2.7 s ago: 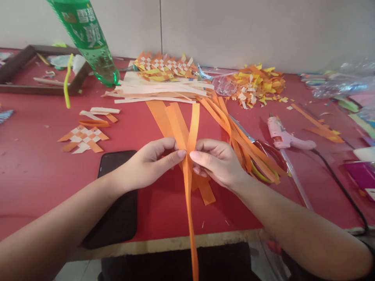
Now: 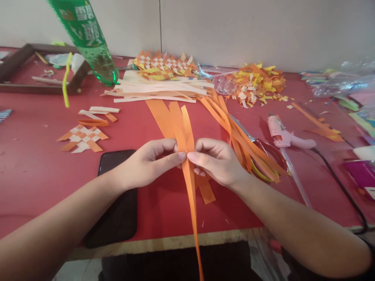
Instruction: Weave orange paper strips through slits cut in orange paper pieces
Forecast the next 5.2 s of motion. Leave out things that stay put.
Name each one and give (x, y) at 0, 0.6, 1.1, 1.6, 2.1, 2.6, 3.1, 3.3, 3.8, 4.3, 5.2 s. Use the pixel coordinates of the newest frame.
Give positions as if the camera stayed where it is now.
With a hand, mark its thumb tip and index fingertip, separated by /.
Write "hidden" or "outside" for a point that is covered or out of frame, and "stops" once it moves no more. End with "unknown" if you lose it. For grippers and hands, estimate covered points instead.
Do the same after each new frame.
narrow folded orange paper strip: (188, 160) (190, 159) (188, 157) (188, 155) (187, 153) (187, 152) (188, 151) (186, 148) stops
left hand: (191, 154)/(182, 164) (191, 155)/(188, 164) (190, 156)/(189, 162) (192, 159)/(193, 164) (189, 154)/(186, 164) (190, 155)/(180, 164) (190, 155)/(182, 165) (191, 156)/(181, 166) (187, 150)/(178, 161) (186, 148)/(178, 160) (189, 152)/(190, 162)
right hand: (187, 153)/(196, 162) (191, 147)/(199, 157) (187, 155)/(198, 163) (190, 151)/(196, 163) (188, 154)/(198, 163) (187, 156)/(197, 163) (188, 150)/(195, 159) (187, 152)/(195, 161) (186, 151)/(195, 160) (187, 148)/(196, 158) (188, 147)/(197, 159)

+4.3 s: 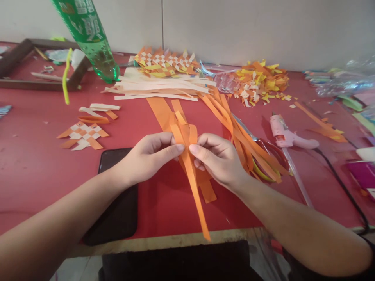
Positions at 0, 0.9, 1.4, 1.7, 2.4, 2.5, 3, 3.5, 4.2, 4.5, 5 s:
left hand: (188, 146)/(180, 158) (191, 151)/(192, 160) (190, 150)/(189, 159) (190, 150)/(189, 161) (189, 151)/(189, 160) (189, 149)/(187, 160) (194, 152)/(182, 162) (188, 149)/(184, 160) (189, 149)/(185, 158) (195, 164)/(190, 167) (188, 156)/(189, 162)
right hand: (189, 147)/(197, 156) (190, 146)/(199, 157) (190, 152)/(198, 163) (190, 149)/(200, 160) (191, 152)/(200, 163) (191, 150)/(200, 161) (188, 153)/(197, 164) (190, 148)/(201, 161) (191, 150)/(200, 163) (191, 151)/(198, 165) (192, 149)/(200, 162)

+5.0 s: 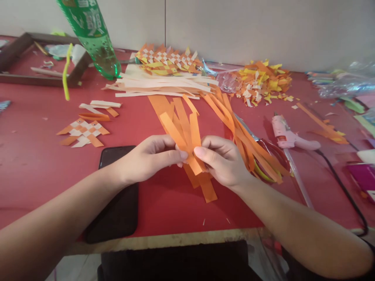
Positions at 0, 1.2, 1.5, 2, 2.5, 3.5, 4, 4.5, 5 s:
narrow folded orange paper strip: (191, 137) (194, 137) (190, 133) (242, 142) (247, 135) (246, 113) stops
long orange paper strip: (203, 180) (203, 180) (203, 180) (203, 180) (203, 180) (203, 147) (215, 162) (228, 151) (243, 153)
left hand: (190, 156)/(191, 161) (190, 155)/(183, 169) (194, 162)/(184, 174) (201, 191)/(186, 201) (197, 162)/(193, 188) (187, 139)/(177, 138) (179, 129)/(164, 108) (183, 143)/(177, 142) (179, 146)/(181, 146)
right hand: (194, 148)/(202, 162) (187, 165)/(200, 171) (187, 167)/(192, 152) (238, 81)/(246, 102) (226, 121)/(236, 107) (188, 129)/(184, 119) (208, 152)/(191, 135) (219, 140)/(226, 122) (190, 153)/(186, 150)

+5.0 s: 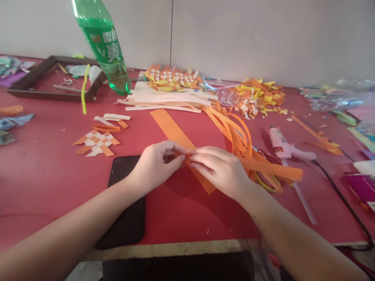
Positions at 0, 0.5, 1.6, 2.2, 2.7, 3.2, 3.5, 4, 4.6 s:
long orange paper strip: (243, 164) (231, 160) (231, 151) (241, 150) (241, 150) (239, 149) (239, 149) (237, 154) (235, 151)
left hand: (184, 156)/(186, 155) (187, 166)/(188, 162) (188, 150)/(185, 150) (194, 160)/(188, 147) (194, 157)/(189, 151) (196, 159)/(190, 154) (196, 160)/(191, 156) (197, 162)/(192, 150) (196, 163)/(195, 156)
right hand: (194, 162)/(190, 159) (198, 163)/(192, 162) (201, 171)/(200, 171) (200, 157)/(201, 154) (201, 156)/(201, 154) (202, 155)/(203, 158) (202, 155)/(204, 160) (195, 158)/(197, 164) (200, 157)/(201, 161)

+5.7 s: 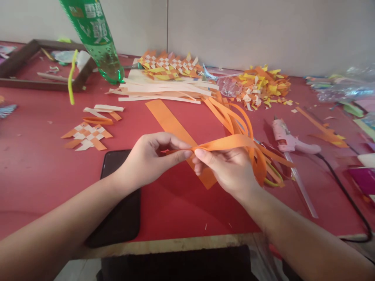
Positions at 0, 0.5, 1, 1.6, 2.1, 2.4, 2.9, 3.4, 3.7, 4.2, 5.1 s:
long orange paper strip: (231, 141) (228, 142) (227, 134) (228, 132) (215, 134) (214, 136) (211, 134) (211, 138) (207, 141) (207, 143) (201, 154)
left hand: (192, 155)/(191, 153) (193, 158)/(189, 159) (193, 159)/(191, 163) (194, 159)/(188, 170) (194, 160)/(191, 169) (195, 161)/(192, 171) (197, 168)/(197, 177) (197, 168)/(195, 179) (197, 170)/(197, 179) (197, 170)/(192, 182) (198, 174)/(199, 186)
right hand: (196, 151)/(196, 154) (193, 155)/(195, 160) (197, 151)/(200, 156) (199, 151)/(202, 156) (201, 147)/(204, 155) (202, 147)/(207, 157) (196, 157)/(201, 164) (199, 151)/(205, 160) (195, 158)/(199, 166) (201, 151)/(210, 159) (199, 154)/(209, 162)

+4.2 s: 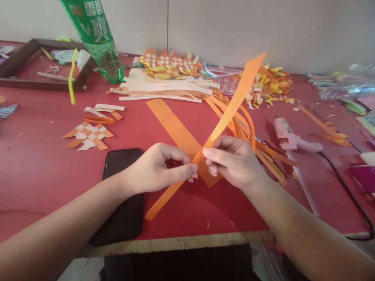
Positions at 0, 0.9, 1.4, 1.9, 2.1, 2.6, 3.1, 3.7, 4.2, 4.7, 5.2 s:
long orange paper strip: (209, 142) (203, 152) (199, 157) (196, 161) (195, 162) (189, 173) (187, 178) (179, 187) (169, 196) (166, 197) (160, 208)
left hand: (199, 168)/(194, 181) (200, 172)/(201, 185) (199, 165)/(200, 177) (198, 166)/(197, 178) (197, 167)/(197, 179) (201, 168)/(198, 182) (201, 171)/(196, 184) (200, 168)/(198, 181) (200, 167)/(199, 179) (199, 164)/(196, 179) (198, 160)/(200, 175)
right hand: (203, 150)/(212, 157) (201, 153)/(211, 160) (199, 153)/(206, 161) (204, 149)/(211, 157) (203, 148)/(212, 155) (200, 151)/(210, 160) (203, 147)/(214, 155) (203, 146)/(214, 155) (197, 153)/(205, 162) (200, 148)/(209, 157) (197, 151)/(207, 160)

